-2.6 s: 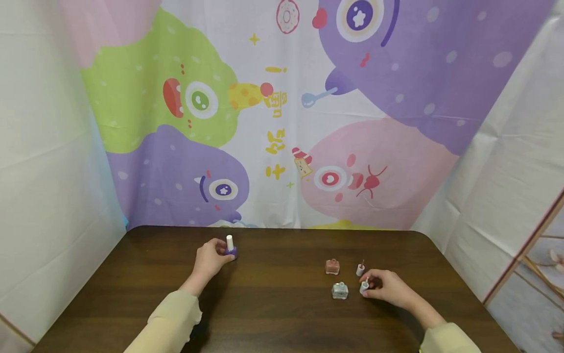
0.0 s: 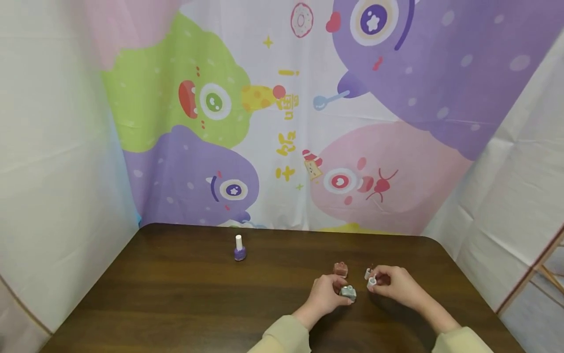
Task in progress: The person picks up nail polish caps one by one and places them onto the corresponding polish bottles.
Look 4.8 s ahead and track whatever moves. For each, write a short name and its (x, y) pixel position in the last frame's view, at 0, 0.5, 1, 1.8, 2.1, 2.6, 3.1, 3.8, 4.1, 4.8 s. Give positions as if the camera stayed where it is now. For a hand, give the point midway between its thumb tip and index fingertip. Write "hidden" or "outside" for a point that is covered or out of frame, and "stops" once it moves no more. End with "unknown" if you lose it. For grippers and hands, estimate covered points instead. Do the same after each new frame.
silver glitter nail polish bottle: (348, 293) (348, 293) (343, 285) (321, 280) (312, 278) (300, 283) (299, 289) (298, 291) (298, 291) (303, 294)
white nail polish cap with brush: (371, 283) (370, 275) (371, 266) (371, 250) (369, 245) (358, 246) (347, 252) (334, 269) (332, 274) (326, 279)
left hand: (344, 287) (343, 289) (340, 280) (318, 275) (310, 273) (300, 278) (300, 284) (300, 285) (301, 284) (305, 286)
right hand: (362, 279) (360, 271) (364, 262) (363, 246) (360, 243) (353, 243) (340, 248) (325, 266) (322, 270) (318, 274)

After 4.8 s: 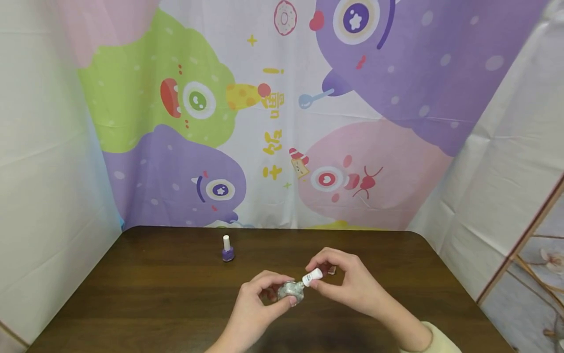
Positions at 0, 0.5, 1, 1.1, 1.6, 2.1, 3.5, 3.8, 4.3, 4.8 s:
silver glitter nail polish bottle: (291, 292) (297, 293) (303, 290) (304, 289) (308, 284) stops
left hand: (293, 284) (297, 284) (301, 281) (301, 280) (305, 276) stops
right hand: (304, 272) (303, 272) (301, 270) (302, 269) (306, 264) stops

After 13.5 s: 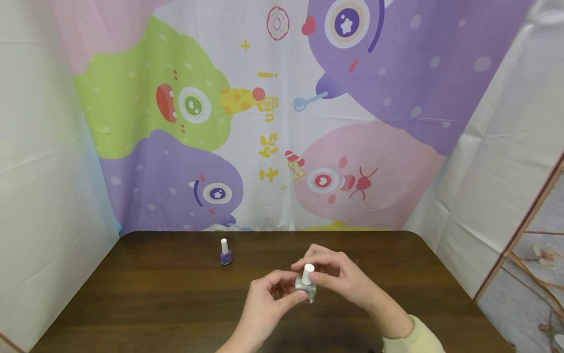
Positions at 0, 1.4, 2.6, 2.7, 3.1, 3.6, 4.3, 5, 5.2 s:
silver glitter nail polish bottle: (306, 289) (306, 289) (305, 291) (306, 292) (306, 290) (305, 288) (301, 285) (248, 258) (232, 256)
white nail polish cap with brush: (308, 273) (307, 272) (306, 273) (307, 274) (308, 273) (307, 271) (303, 270) (243, 248) (226, 246)
left hand: (301, 280) (302, 283) (301, 279) (301, 279) (301, 280) (302, 279) (298, 277) (246, 255) (231, 252)
right hand: (298, 268) (301, 271) (298, 269) (300, 270) (299, 269) (299, 267) (298, 263) (340, 230) (348, 230)

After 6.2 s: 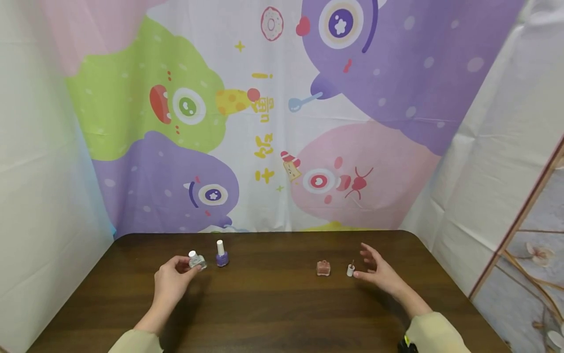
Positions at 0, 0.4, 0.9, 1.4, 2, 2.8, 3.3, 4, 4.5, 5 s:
left hand: (197, 259) (195, 263) (197, 267) (197, 267) (201, 254) (257, 244) (286, 250) (309, 256) (315, 261) (316, 263)
right hand: (352, 253) (345, 262) (343, 264) stops

